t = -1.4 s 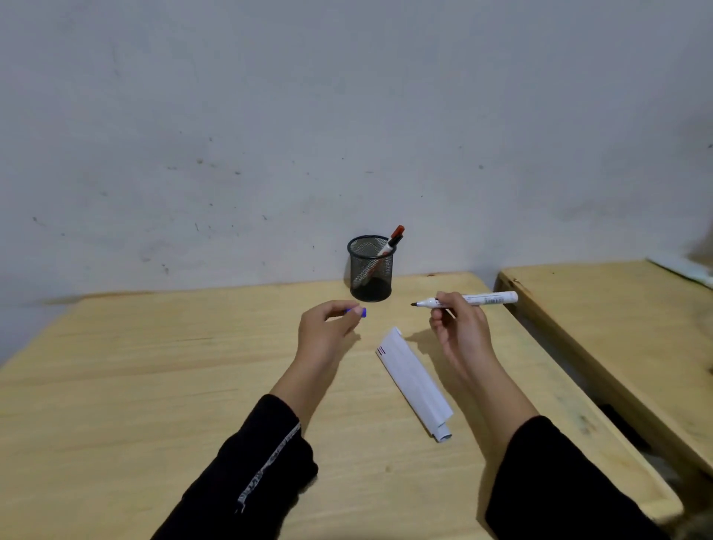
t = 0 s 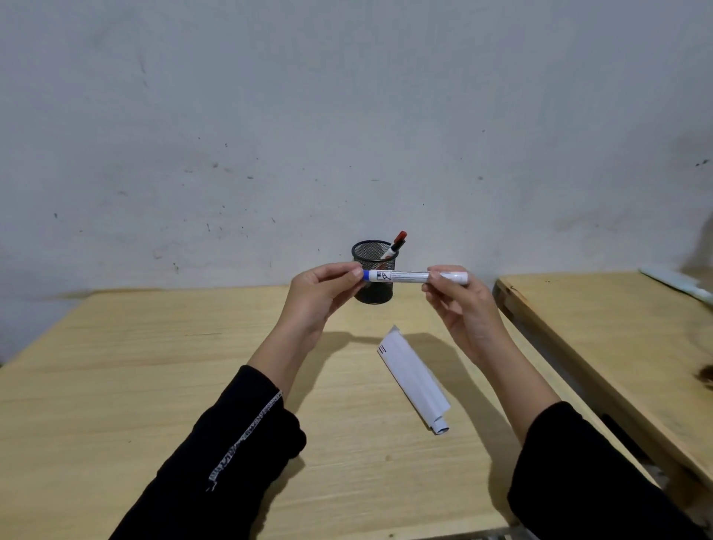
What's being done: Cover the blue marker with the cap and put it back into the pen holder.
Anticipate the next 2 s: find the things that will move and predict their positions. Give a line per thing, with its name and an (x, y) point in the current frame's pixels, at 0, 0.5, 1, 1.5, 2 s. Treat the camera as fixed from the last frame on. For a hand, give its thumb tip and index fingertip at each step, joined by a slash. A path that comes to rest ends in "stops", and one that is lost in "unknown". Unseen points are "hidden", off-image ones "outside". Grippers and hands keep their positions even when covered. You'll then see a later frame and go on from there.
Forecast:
white marker with blue tip: (414, 277) (390, 286) (413, 231) (402, 241) (386, 260)
blue marker cap: (360, 275) (384, 233) (447, 207) (421, 220) (400, 238)
left hand: (360, 274)/(362, 266) (389, 232)/(387, 222) (375, 287)/(355, 268) (391, 283)/(371, 260) (388, 285)/(365, 271)
right hand: (430, 275)/(431, 272) (387, 299)/(384, 284) (405, 230)/(414, 223) (400, 234)/(401, 237) (391, 245)/(399, 246)

